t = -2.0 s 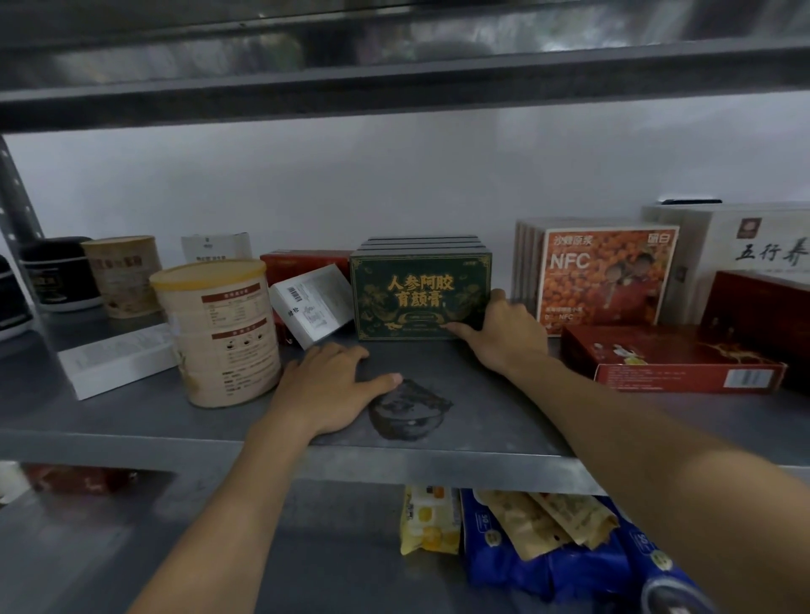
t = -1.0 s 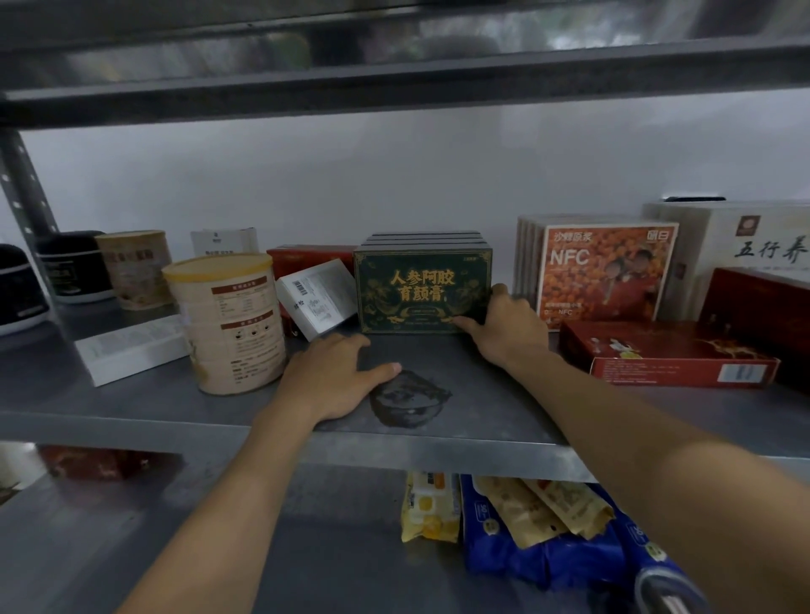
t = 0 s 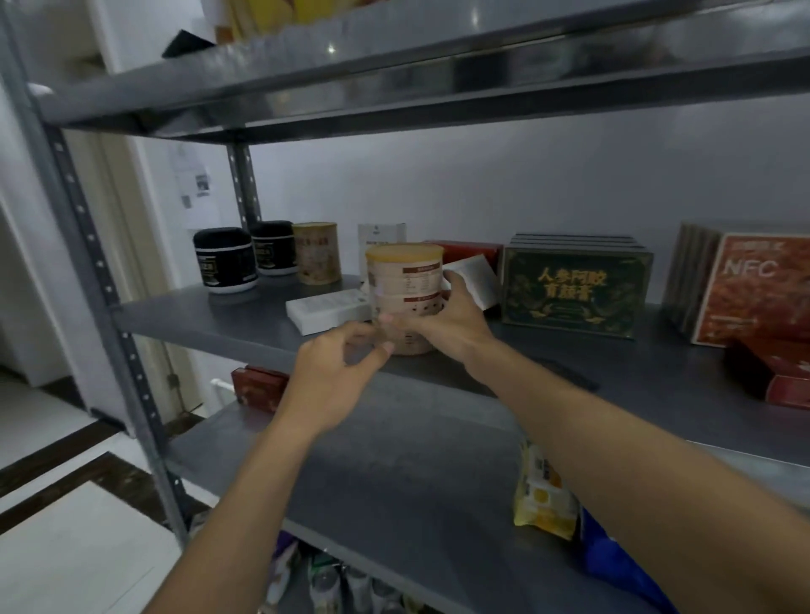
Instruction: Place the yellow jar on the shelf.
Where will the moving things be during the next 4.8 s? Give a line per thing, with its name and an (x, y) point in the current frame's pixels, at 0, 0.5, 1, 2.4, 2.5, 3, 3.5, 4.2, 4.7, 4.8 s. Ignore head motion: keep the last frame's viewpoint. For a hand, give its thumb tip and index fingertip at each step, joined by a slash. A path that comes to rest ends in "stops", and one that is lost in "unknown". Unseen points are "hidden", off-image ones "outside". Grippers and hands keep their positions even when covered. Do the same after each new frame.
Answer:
beige can with yellow lid: (406, 295) (402, 297) (387, 300) (287, 263) (287, 263) (290, 262) (290, 262) (285, 255) hidden hidden
left hand: (390, 340)/(381, 329) (411, 331)/(368, 260) (401, 329)/(349, 249) (302, 279)/(273, 249) (302, 280)/(273, 250) (303, 280)/(276, 251) (300, 279)/(281, 254) (294, 287)/(296, 277) (575, 554)/(571, 513) outside/(667, 592)
right hand: (382, 315)/(434, 268) (403, 293)/(426, 273) (412, 353)/(410, 333) (371, 327)/(383, 315) (372, 329)/(384, 318) (374, 329)/(389, 319) (376, 328)/(392, 318) (407, 322)/(423, 292) outside/(758, 595) outside

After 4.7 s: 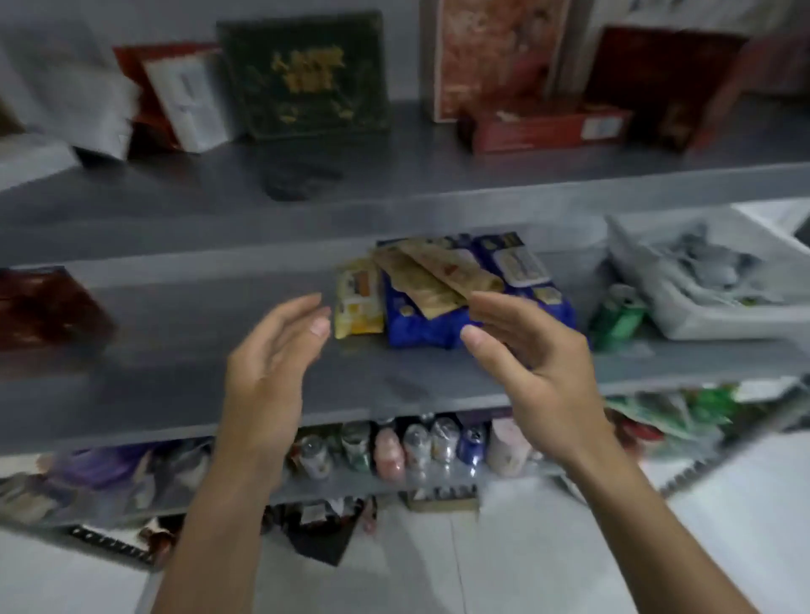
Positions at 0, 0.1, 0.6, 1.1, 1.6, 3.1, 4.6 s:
left hand: (323, 319)/(329, 293) (412, 344)/(416, 324) (747, 514)/(748, 494) outside outside outside outside
right hand: (467, 327)/(465, 297) (541, 384)/(538, 354) outside outside outside outside outside

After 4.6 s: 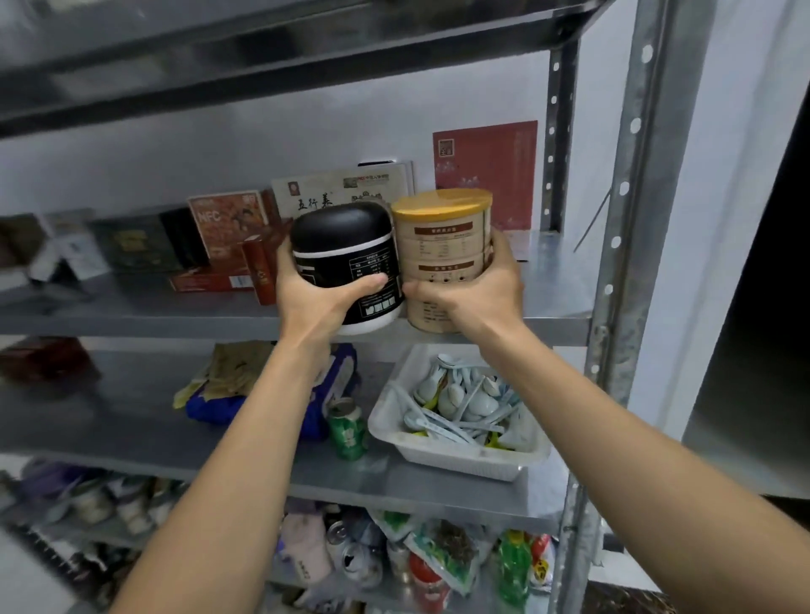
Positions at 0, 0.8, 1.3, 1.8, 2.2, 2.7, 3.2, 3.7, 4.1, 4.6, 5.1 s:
beige can with yellow lid: (444, 260) outside outside outside outside outside outside outside outside outside outside
black jar with white bands: (347, 268) outside outside outside outside outside outside outside outside outside outside
left hand: (386, 279)/(317, 233) outside outside outside outside outside outside outside outside outside outside
right hand: (404, 288)/(461, 239) outside/(262, 613) outside outside outside outside outside outside outside outside outside

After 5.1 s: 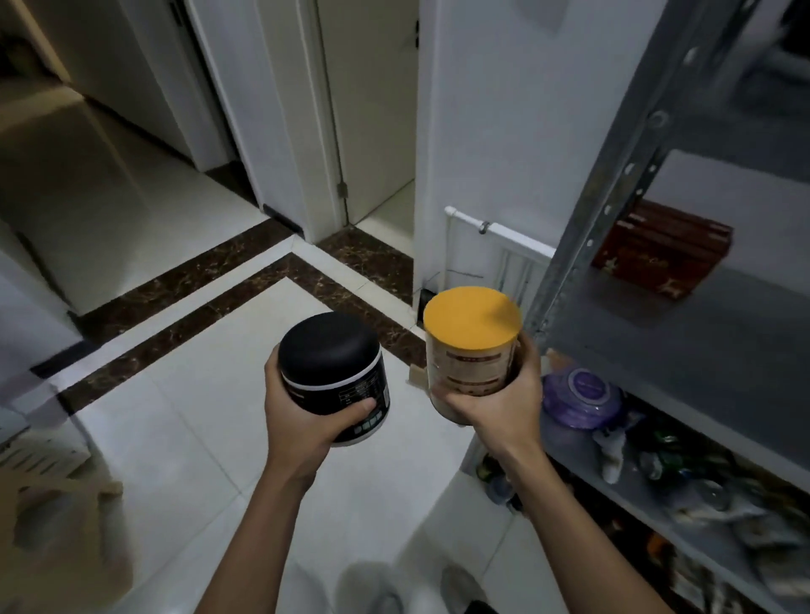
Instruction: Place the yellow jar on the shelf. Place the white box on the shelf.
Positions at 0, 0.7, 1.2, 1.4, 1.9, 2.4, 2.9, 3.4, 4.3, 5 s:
beige can with yellow lid: (471, 351) (778, 256) outside outside outside outside outside outside stops
black jar with white bands: (334, 376) (537, 227) (809, 84) outside outside outside outside outside outside outside
left hand: (374, 407)/(306, 334) (595, 287)/(528, 148) outside outside outside outside outside outside outside outside
right hand: (434, 392)/(501, 323) (676, 294)/outside outside outside outside outside outside outside outside outside

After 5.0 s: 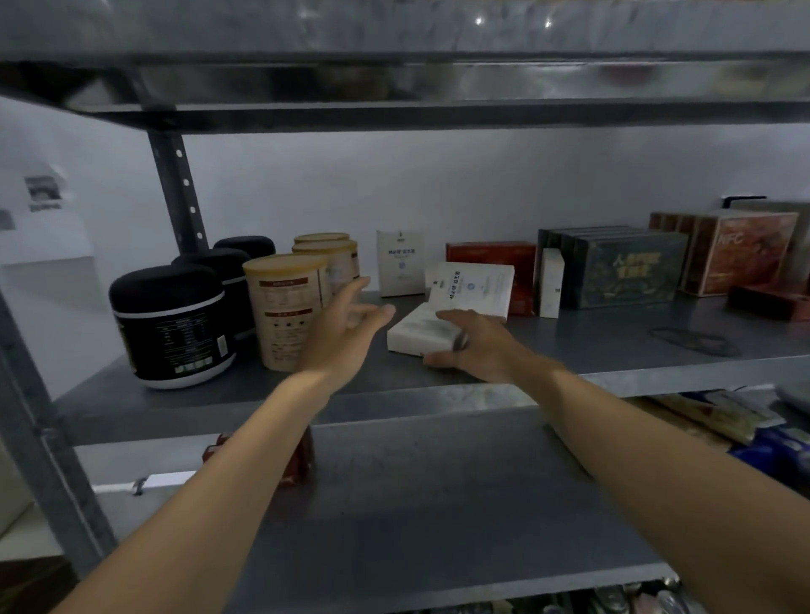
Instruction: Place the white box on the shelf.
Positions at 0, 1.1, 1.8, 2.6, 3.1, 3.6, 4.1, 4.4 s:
white probiotic box: (424, 332) (449, 290) (488, 290) (489, 290) (489, 291) (483, 290) (461, 288) (459, 288)
white probiotic box: (472, 290) hidden (442, 291) (429, 272) (434, 285) (416, 278) stops
left hand: (391, 301)/(371, 274) (431, 310)/(410, 264) (443, 296)/(421, 278) (409, 261)/(397, 245) (437, 290)/(410, 252) (409, 289)/(392, 259) (394, 269)/(366, 250) (410, 260)/(390, 217)
right hand: (422, 357)/(438, 311) (462, 280)/(471, 271) (501, 285)/(510, 265) (498, 292)/(509, 272) (494, 295)/(507, 275) (489, 297)/(500, 277) (470, 297)/(475, 272) (469, 300)/(477, 273)

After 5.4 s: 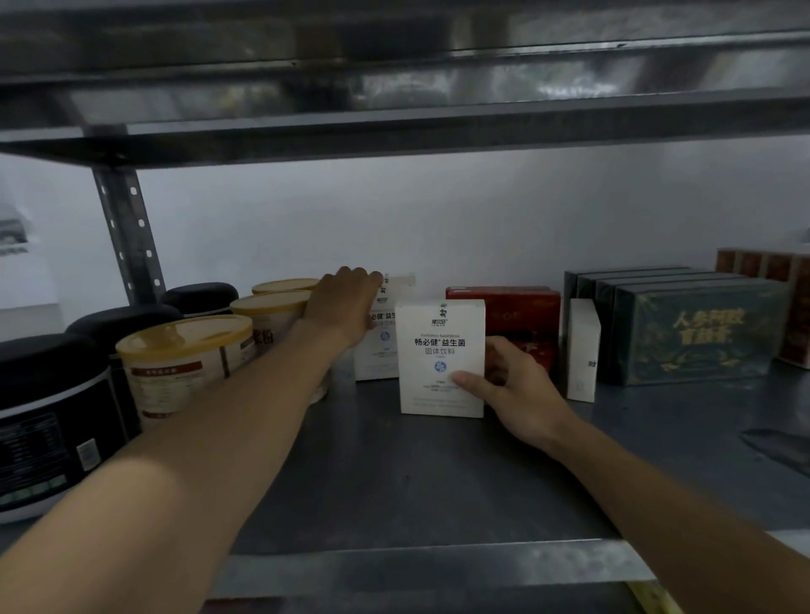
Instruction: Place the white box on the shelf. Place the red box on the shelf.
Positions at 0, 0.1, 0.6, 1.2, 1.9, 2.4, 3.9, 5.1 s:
white probiotic box: (440, 358) (440, 358) (441, 357) (440, 357) (440, 358) (441, 356) (394, 334) (394, 329)
white probiotic box: (378, 335) (377, 335) (382, 326) (384, 322) (383, 319) (385, 323) hidden hidden
left hand: (374, 318)/(375, 283) (374, 317)/(374, 284) (372, 308)/(374, 285) (380, 305)/(378, 290) (380, 300)/(381, 279) (391, 275)/(374, 256) (386, 328)/(382, 280) (388, 334)/(379, 282)
right hand: (457, 374)/(463, 340) (456, 375)/(462, 339) (455, 372)/(461, 340) (453, 372)/(461, 340) (455, 374)/(461, 338) (456, 373)/(462, 339) (500, 382)/(497, 354) (493, 367)/(498, 337)

